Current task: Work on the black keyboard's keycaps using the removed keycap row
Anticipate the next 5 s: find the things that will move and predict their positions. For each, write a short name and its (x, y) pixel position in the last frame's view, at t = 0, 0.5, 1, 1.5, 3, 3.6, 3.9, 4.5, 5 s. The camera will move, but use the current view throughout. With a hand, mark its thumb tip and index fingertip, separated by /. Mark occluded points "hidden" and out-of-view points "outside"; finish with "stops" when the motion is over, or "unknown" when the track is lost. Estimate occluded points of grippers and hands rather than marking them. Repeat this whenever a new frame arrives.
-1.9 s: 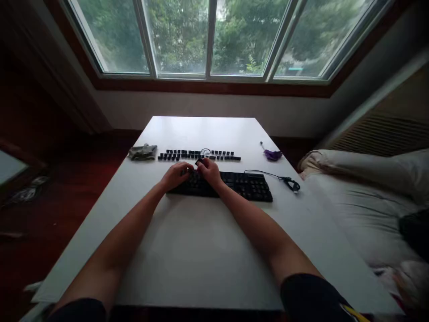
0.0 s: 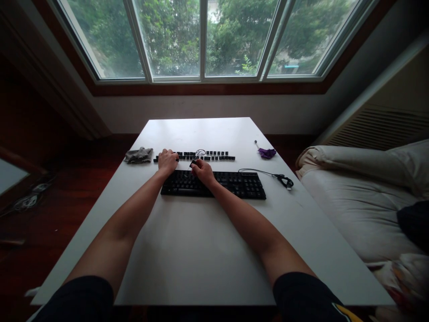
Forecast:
black keycap: hidden hidden hidden hidden (193, 171) (194, 171) (194, 171) (194, 172) (181, 165)
left hand: (177, 161)/(179, 160) (176, 162)/(178, 159) (186, 172)/(187, 171) (186, 173)/(188, 172) (189, 173)/(191, 169) (189, 175)/(193, 169) (190, 176)/(195, 171) (192, 176)/(195, 173) (181, 167)/(182, 165)

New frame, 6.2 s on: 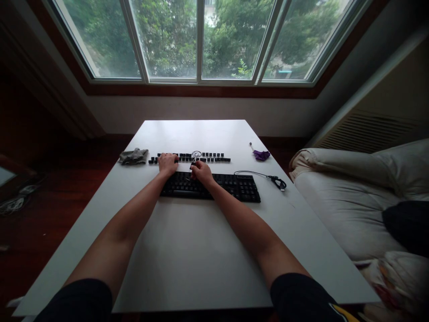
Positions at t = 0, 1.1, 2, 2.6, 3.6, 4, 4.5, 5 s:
keycap puller: (192, 165) (192, 165) (193, 165) (192, 165) (205, 182) (201, 180) stops
left hand: (177, 163)/(178, 161) (173, 162)/(178, 159) (177, 161)/(179, 159) (178, 160)/(179, 160) (179, 177)/(181, 178) (186, 192)/(186, 183) (191, 195)/(192, 183) (191, 195)/(192, 183)
right hand: (191, 167)/(194, 169) (191, 167)/(194, 169) (191, 167)/(193, 168) (191, 167)/(194, 169) (205, 183)/(206, 181) (200, 184)/(200, 183) (202, 183)/(203, 182) (203, 182)/(203, 182)

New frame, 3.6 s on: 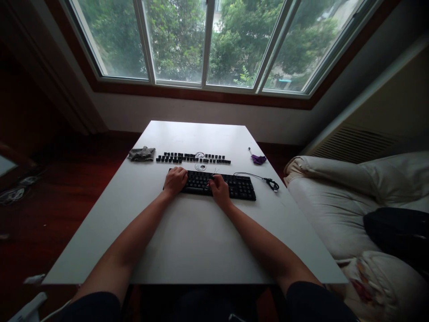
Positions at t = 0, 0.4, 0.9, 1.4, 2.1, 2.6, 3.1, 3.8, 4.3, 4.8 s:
keycap puller: (210, 179) (207, 177) (208, 176) (209, 176) (205, 172) (199, 168) (200, 171) (203, 167) stops
left hand: (187, 174)/(188, 175) (193, 188)/(193, 180) (197, 190)/(198, 180) (197, 190)/(199, 180) (197, 192)/(200, 181) (195, 193)/(199, 183) (195, 193)/(199, 182) (193, 183)/(194, 176) (196, 178)/(198, 174) (195, 180)/(197, 172)
right hand: (210, 180)/(211, 178) (206, 181)/(206, 180) (208, 180)/(208, 180) (209, 179)/(208, 179) (205, 174)/(204, 173) (200, 168)/(200, 169) (199, 176)/(197, 174) (202, 171)/(203, 169) stops

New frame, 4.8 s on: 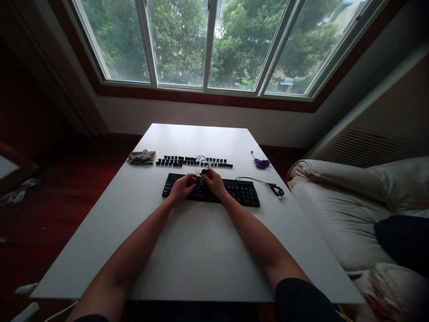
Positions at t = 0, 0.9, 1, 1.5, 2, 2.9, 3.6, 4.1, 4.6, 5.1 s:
black keycap: (198, 181) (200, 182) (201, 182) (185, 168) hidden hidden hidden hidden hidden hidden
left hand: (195, 185)/(198, 177) (197, 188)/(201, 184) (198, 188)/(203, 185) (185, 170)/(186, 168) (186, 166)/(187, 164) (185, 166)/(186, 164) (187, 166)/(188, 165) (198, 186)/(200, 184) stops

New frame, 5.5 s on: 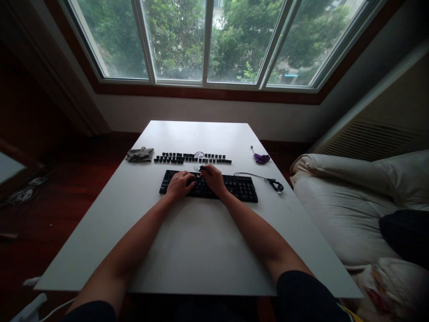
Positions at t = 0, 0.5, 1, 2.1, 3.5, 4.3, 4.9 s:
left hand: (194, 183)/(195, 179) (194, 181)/(195, 176) (194, 182)/(196, 175) (198, 183)/(201, 180) (186, 162)/(188, 160) (195, 179)/(196, 177) (193, 179)/(194, 178)

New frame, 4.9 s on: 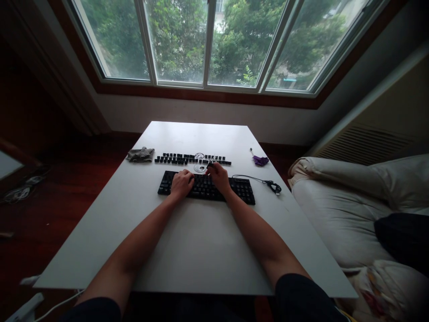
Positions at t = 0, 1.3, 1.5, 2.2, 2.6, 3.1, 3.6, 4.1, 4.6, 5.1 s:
black keycap: hidden (201, 176) (202, 176) (202, 176) (203, 176) (201, 176) (190, 165) hidden hidden hidden
left hand: (194, 179)/(195, 178) (198, 181)/(200, 173) (199, 182)/(202, 177) (199, 181)/(204, 178) (201, 182)/(204, 178) (199, 178)/(201, 175) (191, 167)/(192, 165) (190, 164)/(192, 162) stops

